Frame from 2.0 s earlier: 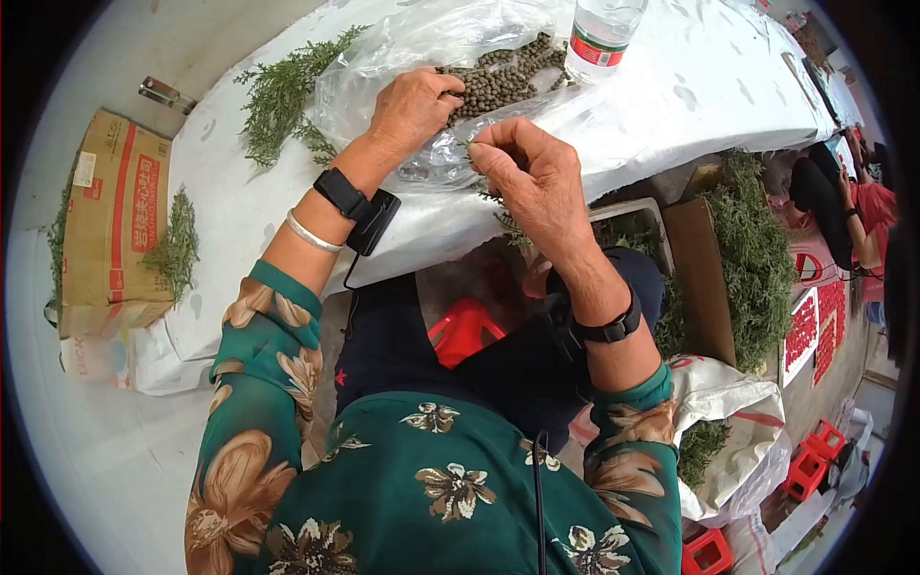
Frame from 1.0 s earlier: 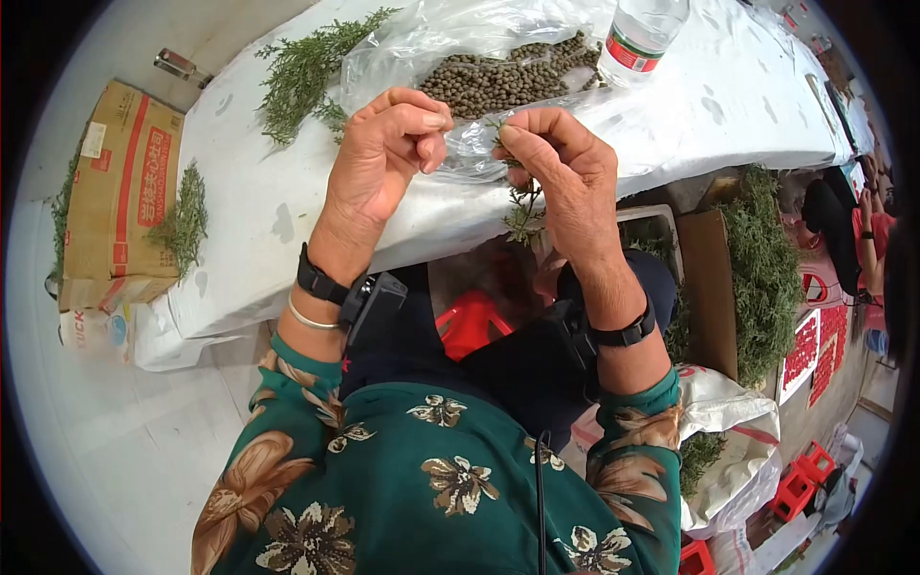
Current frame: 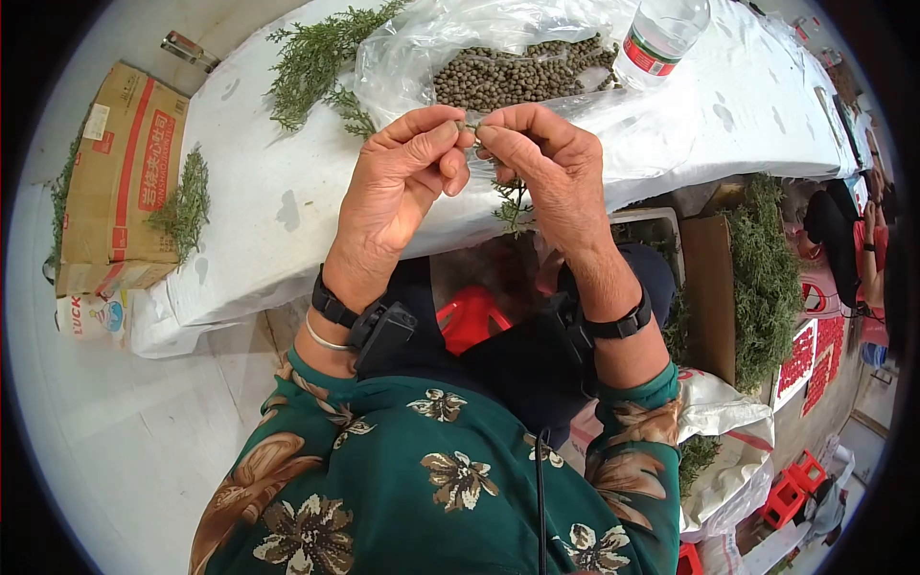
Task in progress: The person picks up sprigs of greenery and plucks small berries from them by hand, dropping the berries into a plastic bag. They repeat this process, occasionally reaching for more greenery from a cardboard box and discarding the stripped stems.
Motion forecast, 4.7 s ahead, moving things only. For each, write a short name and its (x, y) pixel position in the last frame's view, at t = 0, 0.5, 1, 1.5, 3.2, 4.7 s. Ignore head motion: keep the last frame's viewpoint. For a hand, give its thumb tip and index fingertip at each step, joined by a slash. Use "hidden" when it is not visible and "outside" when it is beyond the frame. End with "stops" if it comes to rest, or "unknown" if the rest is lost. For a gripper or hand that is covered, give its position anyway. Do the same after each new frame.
green cypress sprig: (510, 197) (509, 193) (503, 192) (500, 193) (491, 191) (486, 193)

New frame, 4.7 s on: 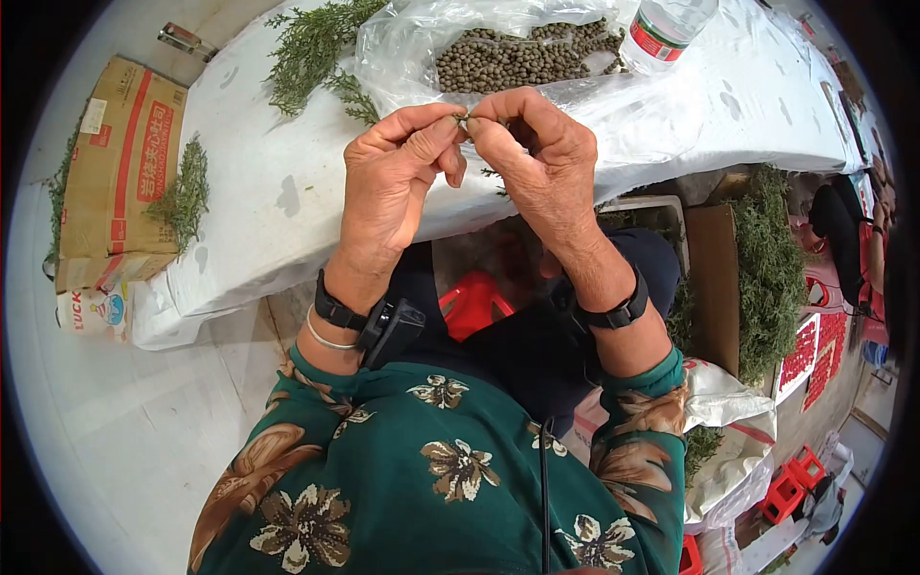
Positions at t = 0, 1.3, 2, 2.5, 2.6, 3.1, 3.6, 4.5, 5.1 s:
green cypress sprig: (492, 174) (495, 182) (487, 183) (486, 189) (485, 191) (484, 197) (487, 189) (486, 187) (484, 195)
right hand: (480, 125)/(478, 122) (479, 127)/(478, 130) (462, 122)/(455, 116) (462, 129)/(457, 130) (464, 128)/(456, 131) (461, 138)/(458, 139) (465, 127)/(460, 127) stops

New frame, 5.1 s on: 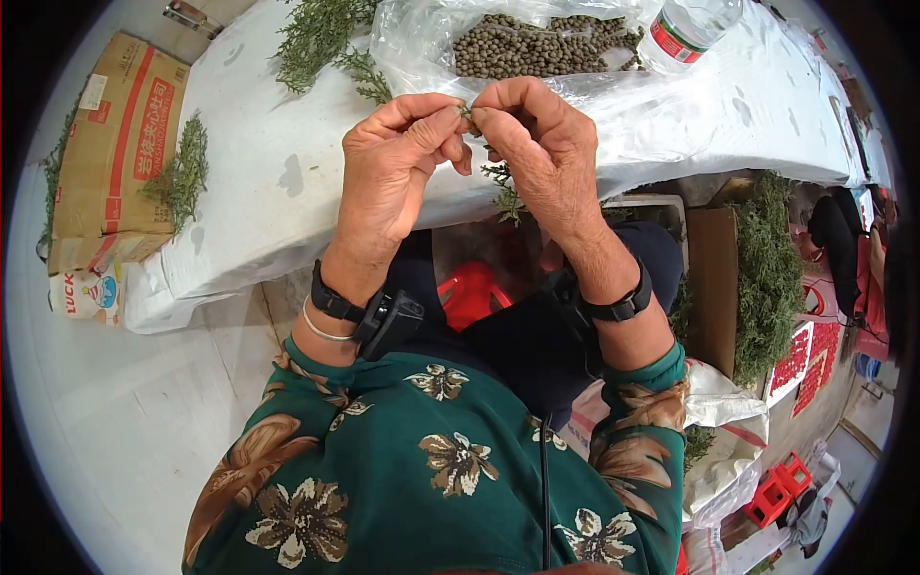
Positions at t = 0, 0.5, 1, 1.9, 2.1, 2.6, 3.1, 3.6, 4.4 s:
green cypress sprig: (502, 181) (502, 183) (499, 183) (461, 137) (380, 154) (156, 199) hidden hidden hidden
green cypress sprig: (364, 75) (364, 75) (364, 75) (364, 75) (364, 75) (364, 75) (364, 75) (370, 98) (383, 145)
right hand: (488, 113)/(480, 112) (485, 116)/(480, 114) (480, 116)/(476, 117) (454, 75)/(440, 68) (395, 79)/(384, 58) (365, 112)/(361, 85) (411, 123)/(404, 108) (456, 134)/(450, 120) (379, 118)/(375, 110)

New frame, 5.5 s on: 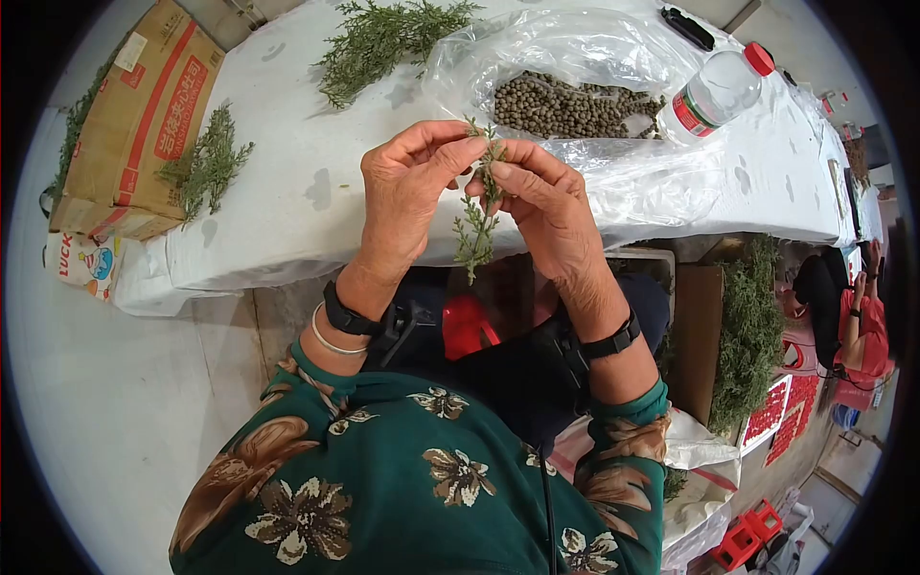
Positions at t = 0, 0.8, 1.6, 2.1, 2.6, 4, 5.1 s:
green cypress sprig: (480, 198) (516, 171) (499, 202) (564, 214) (574, 218) stops
left hand: (473, 143)/(472, 131) (433, 136)/(461, 145) (479, 170)/(481, 158) (504, 120)/(506, 112) (516, 121)/(520, 108) (538, 92)/(547, 85) (540, 96)/(541, 87)
right hand: (504, 164)/(484, 150) (509, 172)/(513, 159) (497, 185)/(494, 169) (562, 188)/(561, 176) (584, 189)/(585, 175) (596, 184)/(593, 179) (604, 153)/(593, 144)

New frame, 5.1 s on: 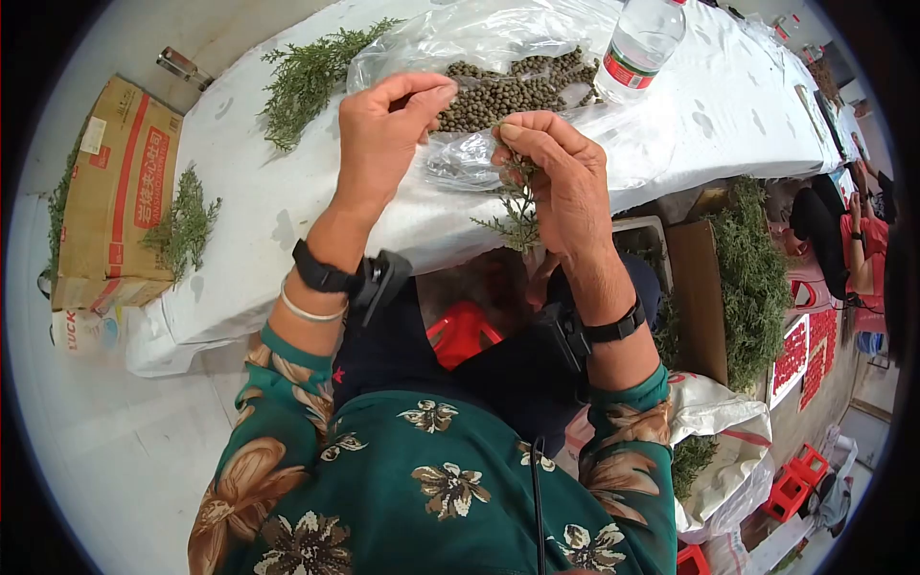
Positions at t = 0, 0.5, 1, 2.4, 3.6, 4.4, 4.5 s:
green cypress sprig: (517, 198) (498, 200) (482, 203) (468, 202) stops
left hand: (443, 94)/(444, 84) (410, 140)/(430, 125) (402, 145)/(419, 129) (410, 150)/(426, 141) stops
right hand: (515, 131)/(503, 125) (494, 132)/(482, 127) (467, 142)/(460, 129) (458, 155)/(453, 148) stops

